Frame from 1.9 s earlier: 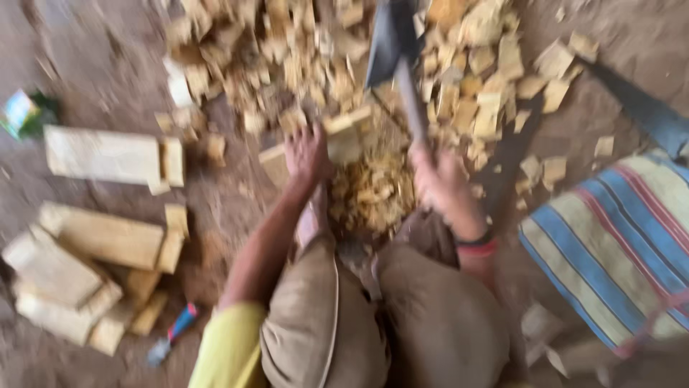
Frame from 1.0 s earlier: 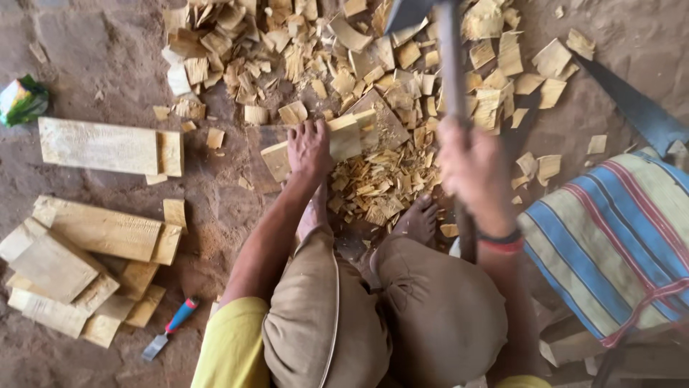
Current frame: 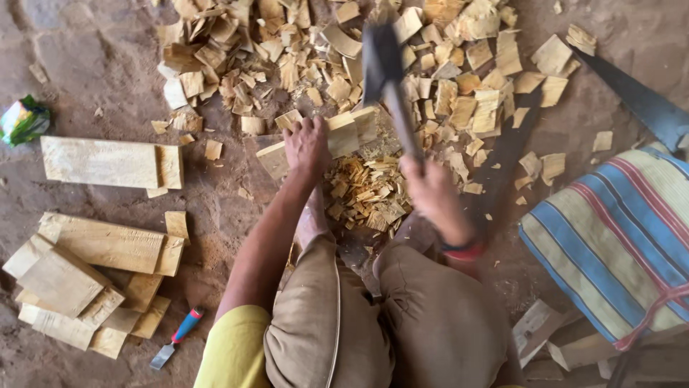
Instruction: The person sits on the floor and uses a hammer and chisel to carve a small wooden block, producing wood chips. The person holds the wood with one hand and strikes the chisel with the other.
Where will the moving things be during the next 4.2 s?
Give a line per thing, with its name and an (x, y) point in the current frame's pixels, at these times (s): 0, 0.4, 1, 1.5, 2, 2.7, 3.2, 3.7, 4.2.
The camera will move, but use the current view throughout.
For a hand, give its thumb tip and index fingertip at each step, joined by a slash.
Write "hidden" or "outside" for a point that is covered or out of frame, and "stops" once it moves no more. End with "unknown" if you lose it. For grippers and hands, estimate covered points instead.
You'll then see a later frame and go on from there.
adze with wooden handle: (399, 116) (479, 99) (437, 118) (397, 120) (380, 151) (378, 161) (407, 130) (440, 123) (409, 142)
small notched wooden block: (319, 141) (322, 151) (321, 150) (315, 148) (313, 158) (312, 155) (311, 158) stops
left hand: (316, 149)/(317, 121) (328, 168)/(324, 131) (321, 167)/(320, 129) (319, 156)/(318, 124) (317, 169)/(314, 134) (311, 165)/(313, 135) (310, 168)/(311, 140) (307, 174)/(306, 139) (308, 174)/(309, 141)
right hand: (405, 159)/(406, 179) (474, 150)/(465, 167) (439, 162)/(432, 177) (401, 156)/(401, 172) (386, 180)/(388, 195) (382, 186)/(386, 201) (404, 167)/(401, 181) (429, 151)/(422, 166) (407, 172)/(406, 187)

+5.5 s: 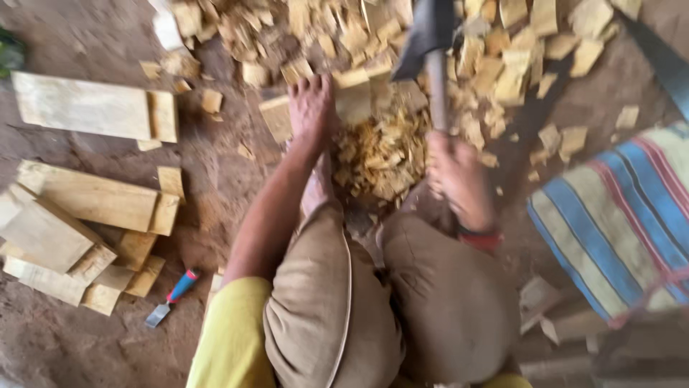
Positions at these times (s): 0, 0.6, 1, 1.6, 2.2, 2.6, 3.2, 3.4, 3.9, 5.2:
adze with wooden handle: (438, 92) (421, 79) (493, 53) (508, 45) (552, 50) (415, 104) (434, 73) (525, 27) (465, 71) (418, 108)
left hand: (336, 109)/(325, 71) (322, 113)/(323, 71) (322, 112)/(323, 72) (319, 118)/(321, 80) (322, 120)/(325, 81) (329, 113)/(327, 70) (322, 108)/(324, 64) (324, 113)/(325, 73) (325, 117)/(322, 65) (329, 118)/(317, 70)
right hand: (434, 136)/(435, 158) (425, 121)/(421, 139) (477, 93)/(467, 111) (486, 89)/(474, 112) (531, 84)/(515, 108) (420, 138)/(421, 156) (429, 117)/(430, 134) (508, 71)/(495, 95) (463, 119)/(455, 136) (412, 142)/(417, 160)

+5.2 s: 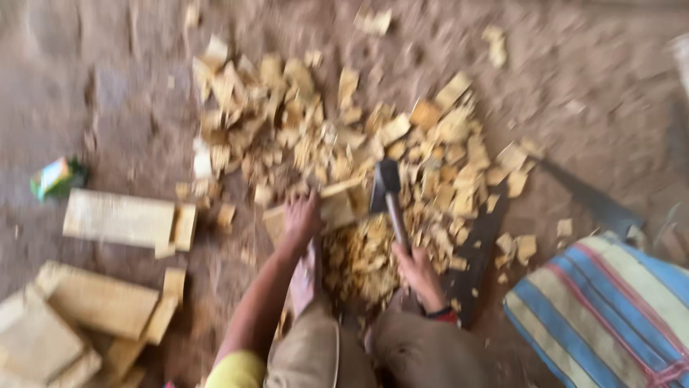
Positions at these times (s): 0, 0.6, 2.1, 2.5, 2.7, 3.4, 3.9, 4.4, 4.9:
adze with wooden handle: (395, 216) (392, 208) hidden (370, 190) (364, 209) (360, 224) (360, 227) (357, 225) (362, 230)
small notched wooden block: (315, 211) (306, 211) (277, 174) (259, 178) (252, 185) (276, 194) (277, 181) (258, 184) (266, 198)
left hand: (323, 224)/(315, 187) (347, 222)/(343, 182) (316, 174)/(318, 167) (313, 174)/(309, 169) (296, 182)/(297, 174) (295, 206)/(308, 182) (292, 193)/(304, 160) (289, 178)/(291, 178) (302, 190)/(307, 188)
right hand: (393, 242)/(398, 258) (390, 230)/(389, 243) unknown

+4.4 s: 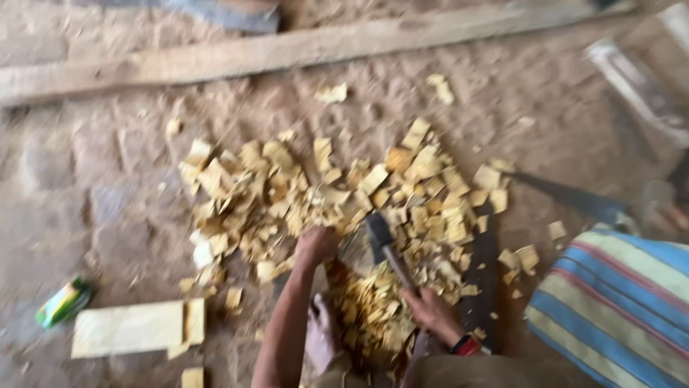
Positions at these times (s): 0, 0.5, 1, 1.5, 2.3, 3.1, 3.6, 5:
adze with wooden handle: (395, 263) (399, 267) (397, 268) (401, 269) (393, 259) (413, 231) (400, 256) (399, 249)
small notched wooden block: (310, 251) (317, 260) (322, 276) (323, 271) (332, 287) (337, 281) stops
left hand: (333, 240)/(333, 240) (344, 247)/(346, 244) (362, 279)/(364, 269) (347, 277)/(328, 238) (341, 291)/(339, 253) (349, 289)/(342, 252) (349, 291)/(343, 253) (344, 286)/(342, 253)
right hand: (400, 290)/(410, 306) (408, 295)/(414, 307) (406, 298)/(416, 312) (407, 297)/(413, 307) (409, 284)/(411, 293) (427, 265)/(429, 275) (415, 285)/(421, 294) (413, 282)/(419, 294)

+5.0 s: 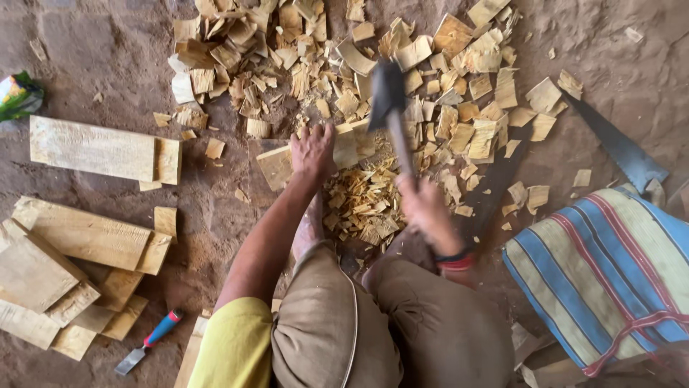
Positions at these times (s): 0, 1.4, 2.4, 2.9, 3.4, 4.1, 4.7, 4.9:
adze with wooden handle: (399, 140) (399, 162) (400, 148) (401, 146) (399, 146) (395, 156) stops
small notched wooden block: (318, 153) (312, 157) (304, 161) (305, 157) (305, 151) stops
left hand: (322, 163)/(329, 125) (323, 167)/(325, 125) (353, 156)/(349, 140) (350, 137)/(347, 137) (347, 132)/(342, 128) (337, 132)/(332, 130) (314, 164)/(307, 151) (316, 166)/(308, 137)
right hand: (401, 182)/(403, 197) (397, 194)/(397, 206) (394, 175)/(396, 185) (393, 176)/(396, 178) (393, 172)/(393, 183) (391, 186)/(395, 201) stops

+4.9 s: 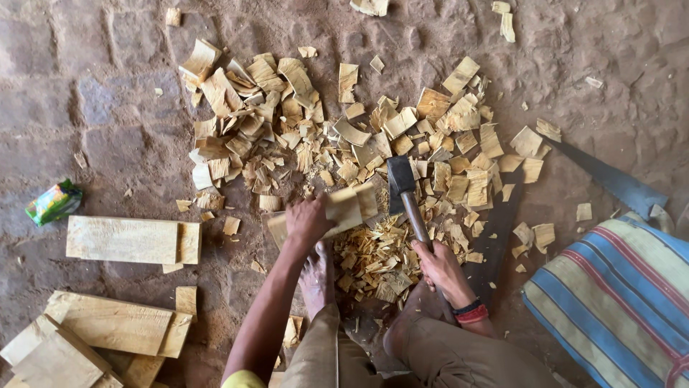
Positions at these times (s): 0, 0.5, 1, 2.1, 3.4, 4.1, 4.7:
adze with wooden handle: (413, 214) (412, 211) (393, 199) (392, 211) (405, 198) (434, 180) (430, 213)
small notched wooden block: (322, 214) (325, 216) (328, 219) (329, 225) (333, 229) (331, 234) (319, 230)
left hand: (335, 229)/(324, 202) (324, 226)/(325, 194) (325, 225)/(332, 193) (328, 232)/(332, 198) (334, 237)/(334, 206) (331, 240)/(332, 211) (327, 243)/(317, 212)
right hand: (415, 244)/(420, 257) (420, 239)/(422, 256) (411, 229)/(411, 241) (405, 234)/(409, 247) (417, 235)/(417, 247) (438, 231)/(438, 246) (433, 250)/(432, 265)

